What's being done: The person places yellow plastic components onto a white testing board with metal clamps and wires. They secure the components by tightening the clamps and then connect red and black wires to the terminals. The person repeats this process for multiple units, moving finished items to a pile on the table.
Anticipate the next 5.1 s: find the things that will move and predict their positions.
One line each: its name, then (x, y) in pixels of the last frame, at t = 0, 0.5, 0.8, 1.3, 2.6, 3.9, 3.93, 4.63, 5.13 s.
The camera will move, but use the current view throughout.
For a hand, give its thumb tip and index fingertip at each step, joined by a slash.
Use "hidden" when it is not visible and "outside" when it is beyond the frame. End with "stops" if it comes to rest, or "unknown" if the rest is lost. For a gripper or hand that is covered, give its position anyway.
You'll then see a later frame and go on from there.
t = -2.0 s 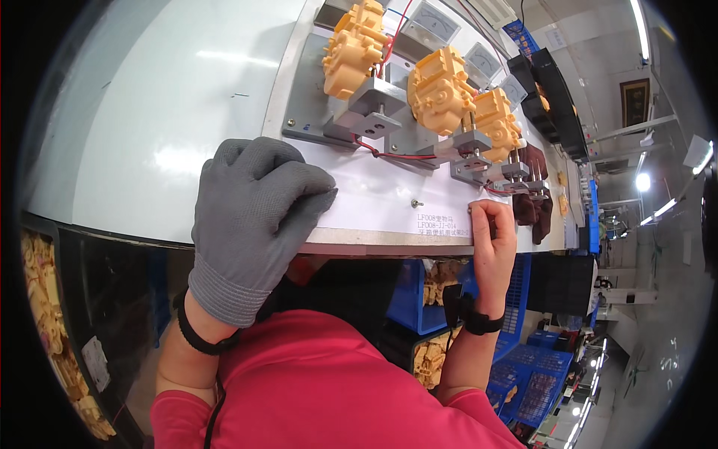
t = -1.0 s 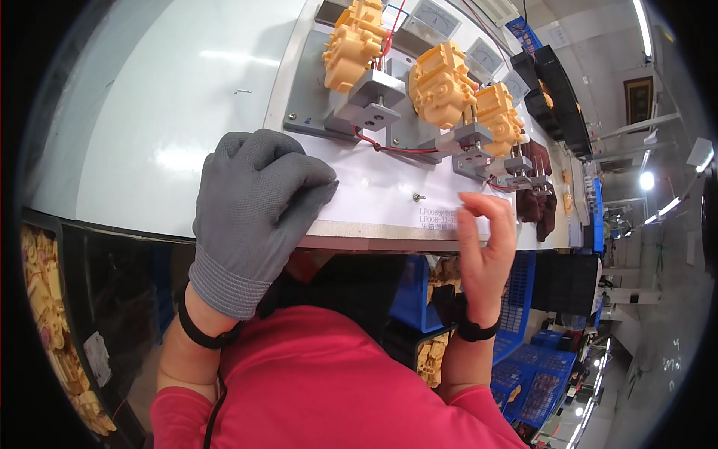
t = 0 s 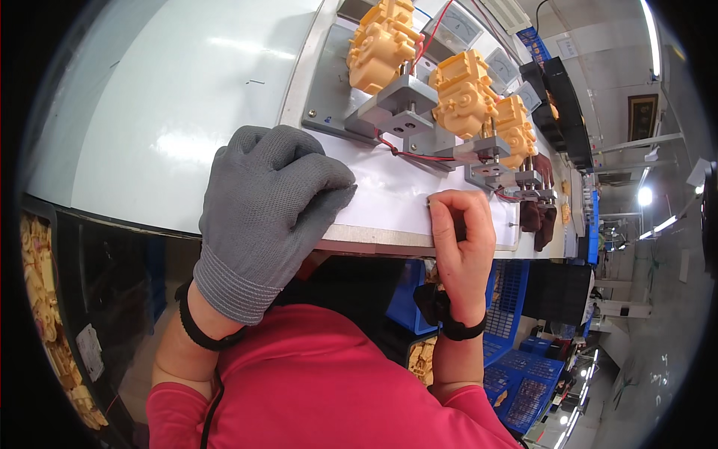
left hand: (330, 193)/(330, 176) (339, 179)/(333, 170) (344, 184)/(339, 174) (348, 190)/(344, 182) (307, 203)/(312, 184) (302, 186)/(307, 161) (303, 185)/(306, 161) outside (318, 180)/(313, 164)
right hand: (430, 208)/(436, 202) (427, 211)/(436, 201) (435, 213)/(441, 204) (442, 209)/(445, 200) (354, 223)/(394, 182) (356, 187)/(419, 119) (358, 185)/(421, 116) (370, 177)/(424, 118) (425, 208)/(441, 202)

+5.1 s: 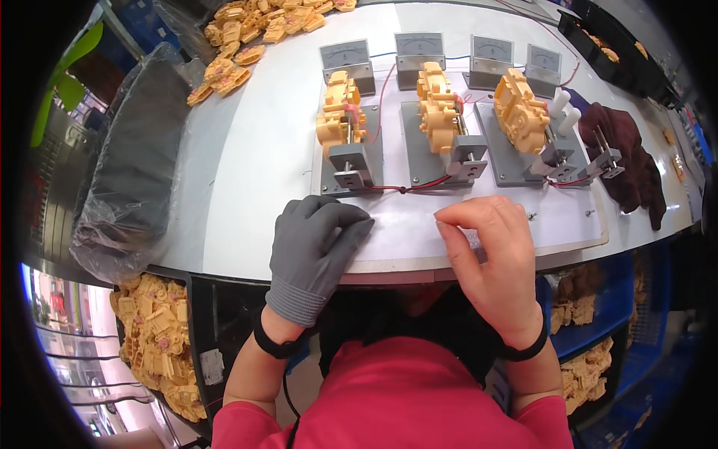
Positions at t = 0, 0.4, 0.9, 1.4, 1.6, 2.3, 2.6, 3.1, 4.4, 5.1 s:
left hand: (361, 227)/(355, 216) (313, 226)/(310, 218) (308, 219)/(309, 206) (312, 219)/(314, 203) (314, 220)/(315, 203) (314, 221)/(313, 209) stops
right hand: (445, 227)/(450, 217) (423, 219)/(441, 215) (422, 217)/(445, 216) (425, 213)/(445, 212) (426, 211)/(444, 212) stops

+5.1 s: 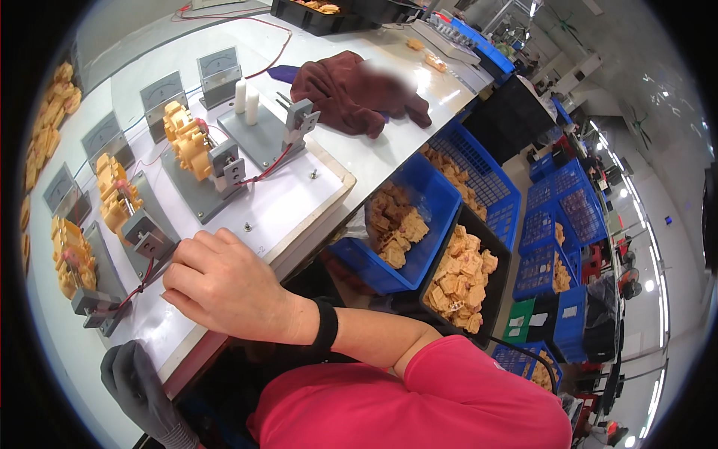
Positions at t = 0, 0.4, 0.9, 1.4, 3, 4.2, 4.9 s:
left hand: (135, 358)/(129, 345) (136, 358)/(130, 346) (149, 351)/(137, 343) (154, 350)/(141, 341) (124, 345)/(118, 335) stops

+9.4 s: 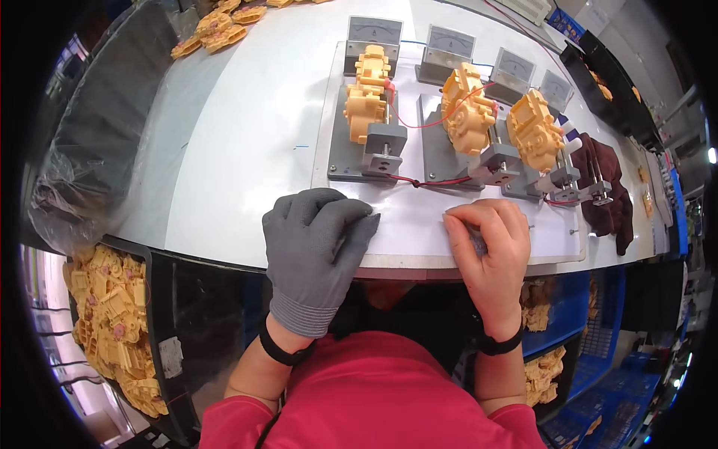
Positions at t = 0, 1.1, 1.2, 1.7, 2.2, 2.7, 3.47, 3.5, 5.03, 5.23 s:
yellow plastic gearbox: (368, 94) (368, 94) (368, 94) (368, 94) (368, 94) (368, 94) (393, 100) (392, 101) (50, 130) hidden
left hand: (366, 221)/(361, 210) (369, 218)/(366, 207) (379, 220)/(377, 210) (386, 221)/(377, 212) (387, 221)/(379, 214) (381, 226)/(377, 221) (412, 88)/(396, 76) (412, 89)/(396, 73) (53, 115)/(55, 103) (144, 122)/(145, 86)
right hand: (449, 220)/(458, 217) (458, 217)/(461, 211) (464, 218)/(466, 213) (473, 216)/(472, 211) (475, 215)/(472, 210) (467, 220)/(468, 213) (379, 202)/(389, 164) (381, 202)/(391, 164) (360, 214)/(377, 150) (429, 231)/(445, 190)

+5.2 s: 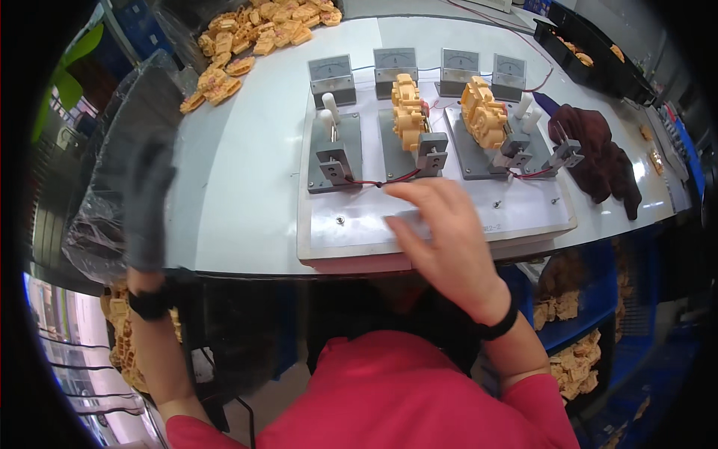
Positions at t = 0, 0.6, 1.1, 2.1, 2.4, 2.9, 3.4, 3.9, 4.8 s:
left hand: (162, 173)/(158, 146) (349, 242)/(342, 223) (352, 240)/(343, 223) (356, 236)/(345, 221) (353, 238)/(344, 221) (359, 138)/(398, 83) (410, 108)/(423, 95) (68, 192)/(57, 191) (332, 241)/(325, 218)
right hand: (392, 223)/(394, 185) (431, 217)/(435, 212) (433, 221)/(434, 210) (432, 219)/(433, 213) (445, 214)/(458, 184) (426, 184)/(440, 146) (430, 198)/(438, 172) (412, 208)/(425, 166) (496, 206)/(502, 204)

